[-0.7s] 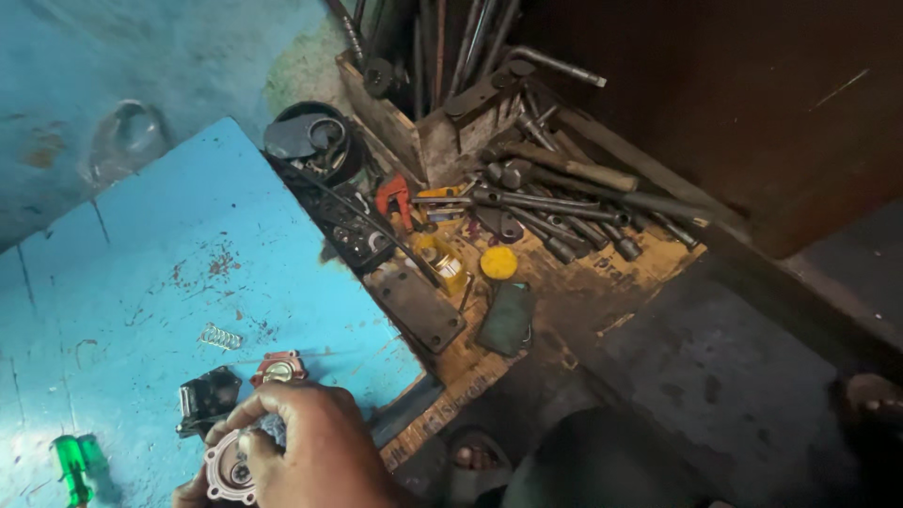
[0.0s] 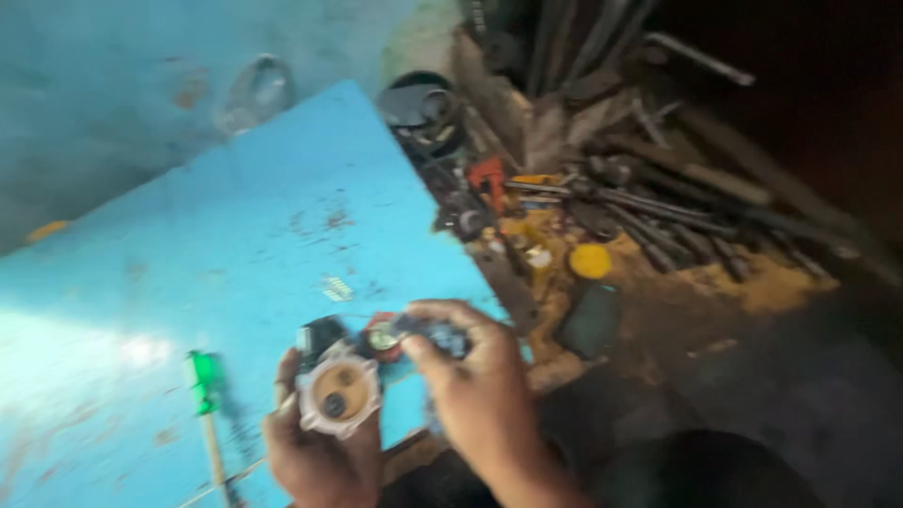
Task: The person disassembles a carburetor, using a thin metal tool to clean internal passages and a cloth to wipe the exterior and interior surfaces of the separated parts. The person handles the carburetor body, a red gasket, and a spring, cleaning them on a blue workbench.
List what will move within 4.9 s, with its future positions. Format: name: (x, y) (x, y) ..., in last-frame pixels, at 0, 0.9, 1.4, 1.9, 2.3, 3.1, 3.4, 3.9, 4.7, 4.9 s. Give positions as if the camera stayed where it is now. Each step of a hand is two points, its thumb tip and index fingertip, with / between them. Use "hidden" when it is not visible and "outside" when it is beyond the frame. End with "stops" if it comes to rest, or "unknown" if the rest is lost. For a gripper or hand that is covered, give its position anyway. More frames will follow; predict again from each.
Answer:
round metal carburetor body: (339, 392) (362, 378) (361, 379) (353, 415) (301, 394) (281, 386) (160, 395) (169, 428) (208, 410) (215, 409)
dark blue-grey cloth: (442, 339) (413, 376) (414, 387) (412, 394) (409, 390) (400, 382) (411, 428) (331, 392) (318, 408) (316, 407)
left hand: (287, 403)/(291, 355) (310, 395)/(298, 337) (306, 397)/(293, 339) (362, 445)/(315, 403) (280, 417)/(297, 401) (215, 398)/(253, 372) (108, 413)/(161, 368) (96, 440)/(138, 396) (138, 423)/(177, 386) (143, 416)/(186, 380)
right hand: (401, 338)/(398, 323) (378, 370)/(382, 355) (372, 376)/(372, 357) (384, 402)/(379, 390) (373, 389)/(372, 383) (375, 377)/(369, 366) (317, 467)/(311, 458) (298, 378)/(305, 390) (297, 414)/(311, 391) (325, 415)/(305, 403)

